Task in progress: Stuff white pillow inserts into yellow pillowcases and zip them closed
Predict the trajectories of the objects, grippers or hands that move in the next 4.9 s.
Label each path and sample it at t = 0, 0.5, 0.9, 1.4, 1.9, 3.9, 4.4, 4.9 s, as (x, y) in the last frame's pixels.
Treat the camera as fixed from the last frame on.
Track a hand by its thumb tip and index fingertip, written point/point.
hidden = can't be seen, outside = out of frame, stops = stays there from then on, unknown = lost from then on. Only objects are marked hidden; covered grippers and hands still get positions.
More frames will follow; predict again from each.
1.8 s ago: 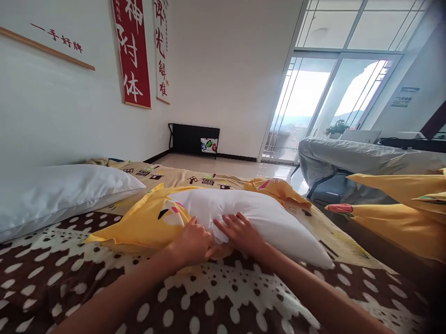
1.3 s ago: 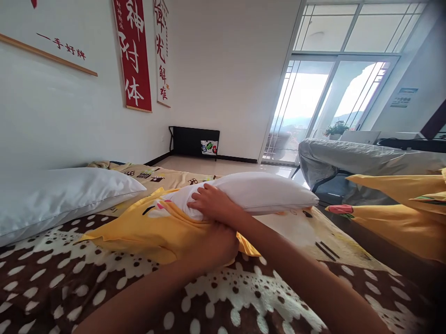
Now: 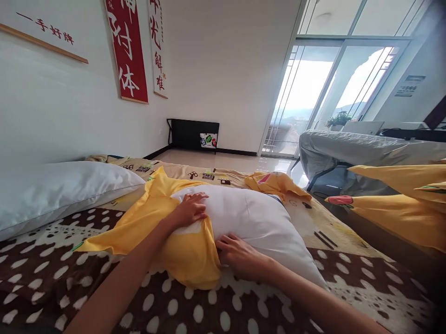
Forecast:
white pillow insert with navy stripe: (244, 225) (241, 234) (248, 241) (282, 263) (299, 274) (364, 237) (218, 215) (220, 223)
yellow pillowcase with carrot print: (157, 225) (153, 226) (147, 229) (138, 203) (149, 209) (184, 180) (223, 167) (221, 177)
left hand: (207, 215)/(200, 218) (204, 217)/(204, 218) (194, 213)/(200, 211) (201, 173)/(204, 174) (229, 205)/(235, 201) (228, 168)/(232, 171) (175, 194)/(173, 199) (214, 214)/(217, 213)

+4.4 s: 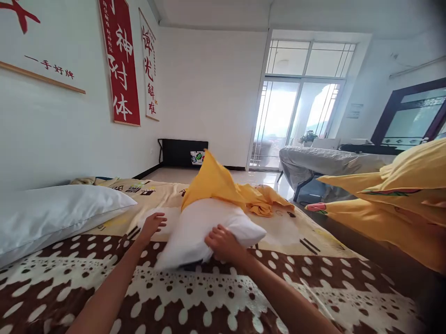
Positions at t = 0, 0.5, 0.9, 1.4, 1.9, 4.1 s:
white pillow insert with navy stripe: (208, 227) (211, 236) (214, 231) stops
yellow pillowcase with carrot print: (211, 184) (211, 193) (215, 193) (222, 208) (219, 207) (214, 206)
left hand: (167, 212)/(166, 217) (206, 229)/(209, 229) (210, 226)/(212, 229) (198, 216)/(210, 210) (206, 224)/(203, 232) (169, 229)/(170, 231)
right hand: (210, 249)/(212, 251) (232, 210)/(231, 204) (241, 212)/(238, 218) (220, 248)/(221, 253) (233, 244)/(227, 247) (263, 211)/(258, 207)

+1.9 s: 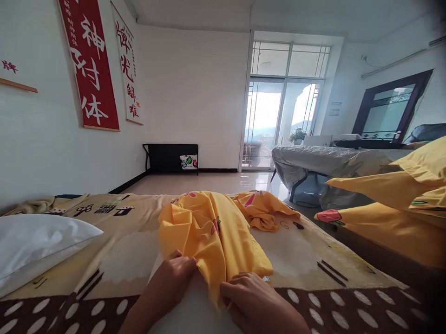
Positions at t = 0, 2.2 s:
yellow pillowcase with carrot print: (211, 237) (203, 244)
left hand: (192, 270)/(189, 286) (125, 302)/(132, 297)
right hand: (236, 307)/(228, 312) (278, 247)/(269, 238)

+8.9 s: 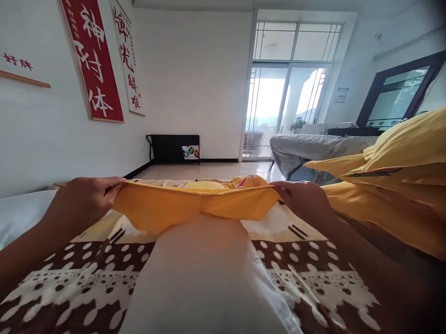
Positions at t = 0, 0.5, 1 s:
yellow pillowcase with carrot print: (199, 202) (200, 190) (203, 204)
left hand: (118, 182)/(121, 179) (154, 161)/(156, 161) (178, 193)/(171, 191)

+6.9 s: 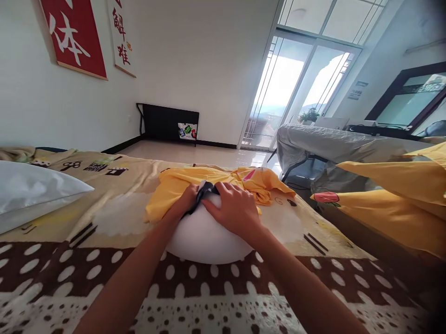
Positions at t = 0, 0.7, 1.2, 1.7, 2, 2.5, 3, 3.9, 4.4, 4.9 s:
white pillow insert with navy stripe: (209, 227) (209, 270) (214, 273) (215, 258) (216, 254) (220, 237) (215, 216) (219, 221) (224, 248) (250, 223)
left hand: (207, 189)/(201, 195) (201, 222)/(199, 234) (195, 232)/(200, 233) (192, 263)/(183, 222) (193, 254)/(182, 219) (197, 224)/(191, 206) (176, 203)/(175, 204) (173, 230)/(178, 228) (183, 239)/(192, 228) (206, 251)/(210, 253)
right hand: (204, 196)/(214, 190) (209, 255)/(211, 237) (217, 258)/(213, 238) (231, 241)/(220, 223) (235, 249)/(224, 221) (222, 214)/(225, 204) (220, 183)/(222, 187) (235, 195)/(238, 204) (258, 235)/(258, 248) (244, 192)/(263, 208)

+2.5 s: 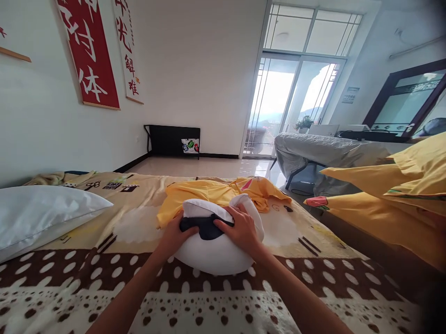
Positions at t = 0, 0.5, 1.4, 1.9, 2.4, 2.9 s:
white pillow insert with navy stripe: (216, 238) (212, 222) (215, 226) (216, 244) (238, 225) (238, 247)
left hand: (197, 228)/(193, 215) (181, 212)/(180, 213) (179, 235)/(183, 233) (187, 240)/(194, 232) (205, 250)/(208, 252) (199, 256)/(212, 253)
right hand: (216, 219)/(219, 212) (216, 195)/(219, 198) (228, 204)/(232, 212) (238, 231)/(241, 242) (232, 201)/(247, 213) (240, 218)/(246, 221)

